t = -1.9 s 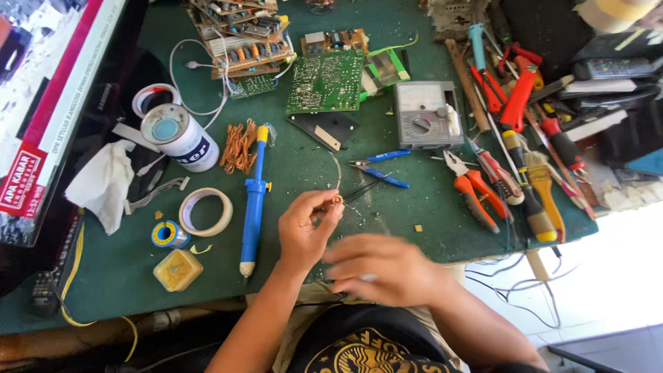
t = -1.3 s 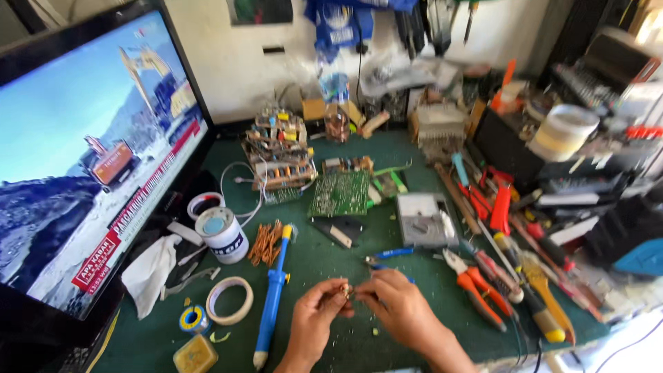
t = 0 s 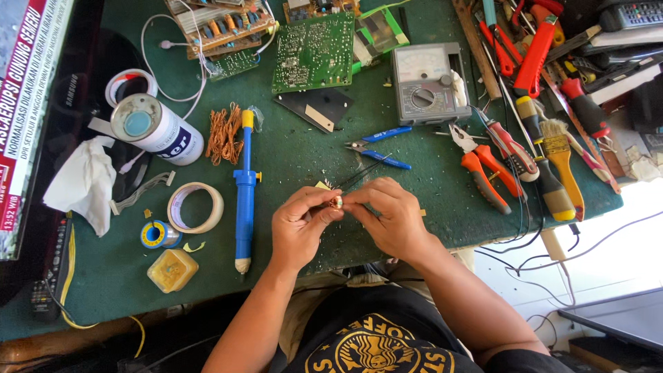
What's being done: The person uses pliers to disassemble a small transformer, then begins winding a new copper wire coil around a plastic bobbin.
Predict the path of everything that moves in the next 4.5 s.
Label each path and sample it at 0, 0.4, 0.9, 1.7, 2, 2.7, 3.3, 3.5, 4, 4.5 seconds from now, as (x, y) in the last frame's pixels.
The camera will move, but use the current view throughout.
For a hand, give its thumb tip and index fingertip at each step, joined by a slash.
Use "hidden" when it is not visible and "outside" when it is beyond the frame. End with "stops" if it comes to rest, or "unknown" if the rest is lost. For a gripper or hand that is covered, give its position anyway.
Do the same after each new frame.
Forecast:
small copper-wound ring core: (337, 202) (338, 201) (340, 201) (320, 192) (311, 184) (335, 203) (339, 206) (336, 205) (340, 207) (345, 206)
thin copper wire strand: hidden hidden (349, 194) (350, 189) (350, 179) (346, 197) (347, 199) (348, 200) (349, 202) (352, 196)
left hand: (342, 211)/(337, 195) (338, 208)/(335, 193) (342, 202)/(344, 189) (322, 201)/(323, 185) (312, 192)/(311, 176) (341, 211)/(337, 193) (344, 214)/(340, 198) (341, 213)/(336, 196) (345, 212)/(340, 196) (350, 210)/(345, 193)
right hand: (346, 203)/(344, 202) (351, 204)/(351, 185) (349, 200)/(350, 198) (393, 173)/(390, 172) (431, 158)/(427, 149) (352, 204)/(348, 204) (346, 208)/(347, 209) (346, 210)/(344, 204) (355, 211)/(351, 205) (346, 233)/(343, 188)

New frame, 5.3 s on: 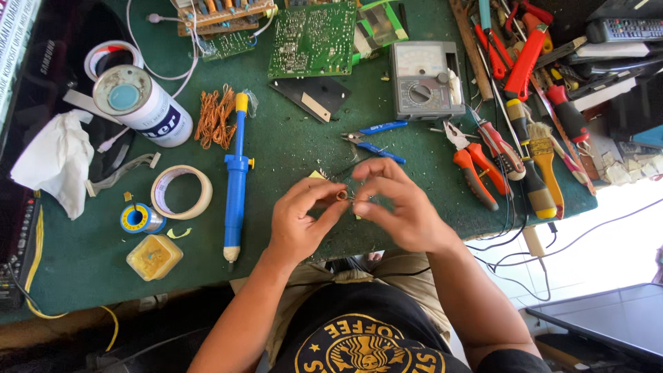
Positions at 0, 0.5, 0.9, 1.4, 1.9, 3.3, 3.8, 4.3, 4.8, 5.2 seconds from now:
small copper-wound ring core: (342, 195) (346, 196) (338, 189) (308, 174) (317, 178) (343, 198) (348, 195) (351, 199) (321, 184) (309, 178)
thin copper wire strand: (353, 198) (352, 204) (348, 191) (344, 175) (345, 164) (353, 200) (356, 204) (358, 209) (364, 183) (354, 183)
left hand: (346, 200)/(345, 185) (348, 200)/(349, 185) (339, 199)/(341, 184) (309, 181)/(310, 164) (324, 186)/(318, 171) (348, 202)/(344, 188) (351, 200)/(351, 187) (350, 201)/(351, 187) (323, 192)/(323, 175) (311, 184)/(307, 169)
right hand: (357, 209)/(359, 208) (352, 209)/(349, 212) (394, 194)/(382, 188) (413, 167)/(410, 164) (428, 194)/(428, 186) (353, 201)/(351, 198) (363, 211)/(361, 174) (364, 217)/(361, 215) (425, 170)/(422, 167) (432, 165)/(428, 156)

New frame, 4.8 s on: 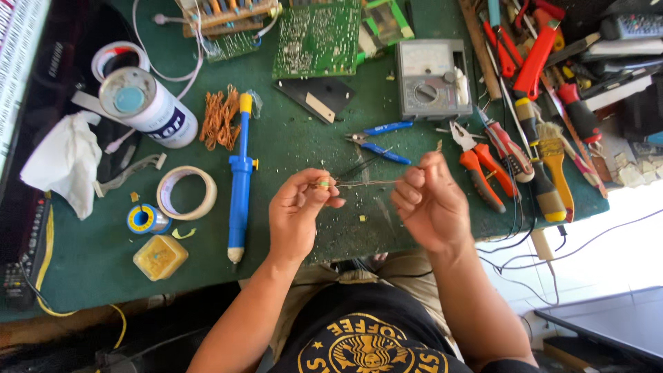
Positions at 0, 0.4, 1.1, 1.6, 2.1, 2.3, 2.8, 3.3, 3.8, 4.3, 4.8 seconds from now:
small copper-wound ring core: (324, 184) (312, 177) (340, 193) (344, 195) (349, 197) (349, 195) (342, 204) (311, 183) (309, 184) (349, 215) (348, 229)
thin copper wire strand: (368, 183) (358, 183) (350, 199) (356, 196) (358, 201) (358, 203) (359, 208) (357, 201) (372, 198) (360, 182) (443, 205)
left hand: (326, 192)/(327, 175) (315, 184)/(310, 168) (342, 202)/(339, 186) (348, 205)/(344, 186) (348, 201)/(350, 188) (350, 195)/(352, 185) (342, 205)/(346, 189) (293, 195)/(306, 181) (307, 193)/(310, 181) (351, 224)/(352, 207) (348, 235)/(348, 218)
right hand: (430, 170)/(427, 167) (438, 165)/(433, 156) (356, 198)/(354, 195) (364, 197)/(364, 196) (352, 220)/(358, 185) (359, 198)/(353, 193) (378, 213)/(374, 219) (411, 206)/(403, 205) (433, 192)/(431, 189) (359, 235)/(363, 206) (363, 234)/(358, 230)

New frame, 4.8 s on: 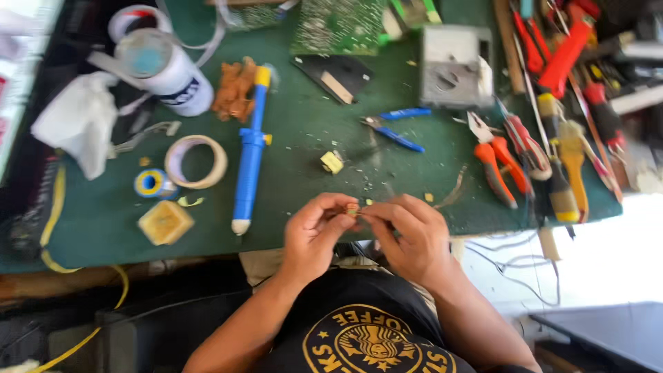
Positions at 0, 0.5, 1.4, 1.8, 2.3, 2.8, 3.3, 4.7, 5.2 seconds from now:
small copper-wound ring core: (352, 210) (356, 216) (361, 220) (361, 219) (361, 217) (359, 214) (349, 209) hidden (308, 150)
thin copper wire strand: (452, 193) (445, 182) (436, 181) (424, 184) (433, 183) (421, 179) hidden hidden (353, 162)
right hand: (368, 215)/(363, 210) (366, 215)/(365, 213) (369, 218)/(368, 215) (369, 217)/(367, 215) (370, 216)/(388, 216) (367, 214)/(375, 206) (364, 213)/(361, 204) unknown

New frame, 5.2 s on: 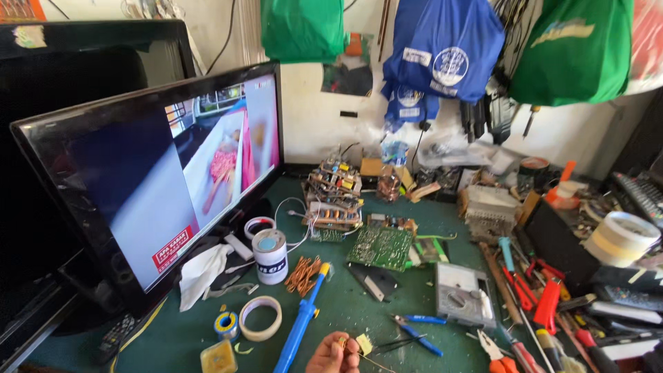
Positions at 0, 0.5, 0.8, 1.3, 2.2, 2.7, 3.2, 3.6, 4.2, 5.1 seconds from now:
small copper-wound ring core: (341, 341) (349, 343) (351, 343) outside outside outside outside outside outside outside
thin copper wire strand: (378, 364) (394, 370) (401, 368) outside (443, 370) outside (444, 366) (444, 369) (417, 348) outside
left hand: (338, 348)/(345, 339) (347, 350)/(351, 343) (350, 349)/(354, 341) outside outside outside outside outside outside outside

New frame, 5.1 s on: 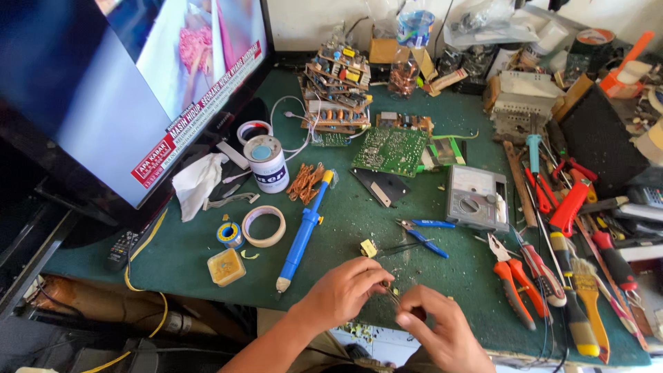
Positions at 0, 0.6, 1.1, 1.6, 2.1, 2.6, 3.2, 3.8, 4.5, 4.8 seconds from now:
small copper-wound ring core: (384, 285) (358, 252) (333, 234) (359, 253) (367, 277) (374, 277) (384, 285) (389, 289) (382, 283) (381, 279)
thin copper wire strand: (395, 298) (405, 273) (402, 257) (397, 248) (432, 257) (434, 259) (456, 277) (444, 274) (398, 251) (387, 270)
left hand: (375, 285)/(391, 281) (358, 258)/(364, 252) (330, 239)/(336, 233) (357, 259)/(361, 247) (366, 281)/(371, 269) (374, 281)/(378, 269) (383, 290)/(386, 275) (387, 293)/(390, 279) (384, 285)/(389, 273) (379, 280)/(387, 268)
right hand: (401, 317)/(401, 317) (464, 289)/(462, 286) (463, 280)/(469, 275) (448, 307)/(449, 310) (386, 281)/(380, 277) (392, 285)/(384, 280) (397, 284)/(391, 282) (392, 295)/(397, 288) (383, 298)/(401, 263) (392, 294)/(391, 290)

